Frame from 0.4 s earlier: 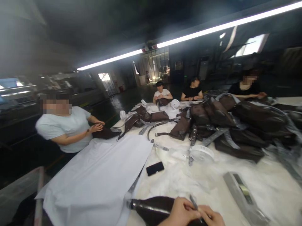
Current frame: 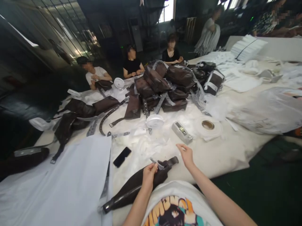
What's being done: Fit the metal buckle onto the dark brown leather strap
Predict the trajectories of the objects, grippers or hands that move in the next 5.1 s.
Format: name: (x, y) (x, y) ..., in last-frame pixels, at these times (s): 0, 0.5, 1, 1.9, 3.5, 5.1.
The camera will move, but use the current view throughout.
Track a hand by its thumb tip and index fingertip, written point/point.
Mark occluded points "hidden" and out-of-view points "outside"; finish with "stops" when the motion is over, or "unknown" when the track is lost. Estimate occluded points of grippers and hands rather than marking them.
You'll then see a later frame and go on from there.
dark brown leather bag with buckle strap: (137, 185) (137, 187) (136, 186) (139, 187) (138, 189) (145, 184)
left hand: (158, 164)/(159, 168) (158, 164)/(159, 169) (158, 163)/(159, 167) (160, 166)/(160, 168) (159, 169)/(159, 167) (132, 179)/(142, 175)
right hand: (178, 145)/(177, 146) (187, 134)/(190, 138) (193, 138)/(194, 143) (161, 164)/(163, 166) (157, 169)/(160, 175) (169, 139)/(169, 139)

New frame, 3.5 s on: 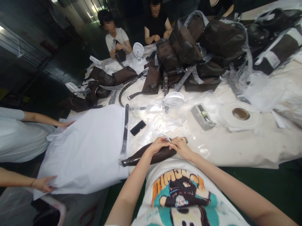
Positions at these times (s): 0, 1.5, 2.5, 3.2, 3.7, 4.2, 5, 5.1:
dark brown leather bag with buckle strap: (149, 154) (155, 152) stops
left hand: (171, 145)/(171, 143) (151, 151)/(162, 150) (137, 126)/(139, 124) (140, 122)/(144, 118) (150, 113)/(149, 112) (132, 121)/(134, 119) (135, 137)/(137, 135) (135, 132)/(138, 131)
right hand: (169, 145)/(171, 150) (184, 120)/(184, 119) (182, 120)/(182, 120) (189, 131)/(190, 131) (182, 137)/(182, 137) (156, 131)/(158, 129) (142, 145)/(146, 140) (149, 144)/(152, 140)

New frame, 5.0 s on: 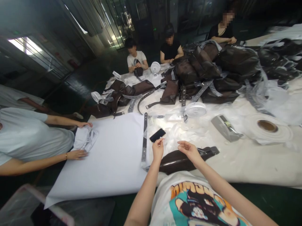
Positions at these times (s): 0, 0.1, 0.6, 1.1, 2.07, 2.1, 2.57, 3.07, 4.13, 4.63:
dark brown leather bag with buckle strap: (178, 161) (178, 161) (178, 161) (178, 161) (178, 161) (178, 161) (178, 161) (178, 161) hidden (183, 155)
small clear plastic sleeve: hidden hidden hidden (166, 126) (164, 141) (168, 141) (170, 144) (172, 147) (166, 152) (167, 152)
left hand: (163, 140)/(165, 138) (161, 137)/(163, 135) (167, 126)/(168, 126) (167, 126)/(167, 127) (162, 145)/(164, 143) (162, 147)/(164, 143) unknown
right hand: (178, 147)/(178, 143) (183, 147)/(183, 144) (202, 142)/(202, 142) (202, 140)/(202, 140) (168, 141)/(161, 145) (167, 142)/(160, 142) unknown

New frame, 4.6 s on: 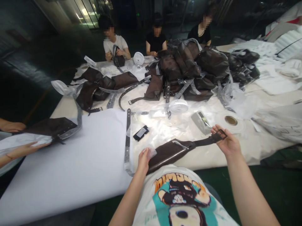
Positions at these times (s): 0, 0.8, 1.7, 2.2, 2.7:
small clear plastic sleeve: (151, 153) (161, 131) (169, 133) stops
left hand: (149, 148)/(148, 149) (161, 129)/(162, 130) (174, 134)/(172, 131) (180, 139)/(179, 141) (179, 138)/(182, 137)
right hand: (224, 128)/(218, 126) (178, 144)/(178, 143) (183, 142)/(183, 144) stops

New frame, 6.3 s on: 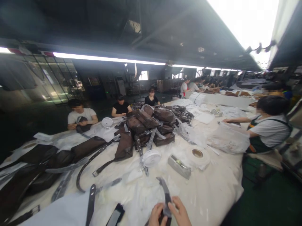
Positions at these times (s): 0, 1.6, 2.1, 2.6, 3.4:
dark brown leather bag with buckle strap: (167, 215) hidden (152, 112) stops
dark brown leather bag with buckle strap: (125, 146) (125, 146) (125, 146) (125, 146) (124, 163)

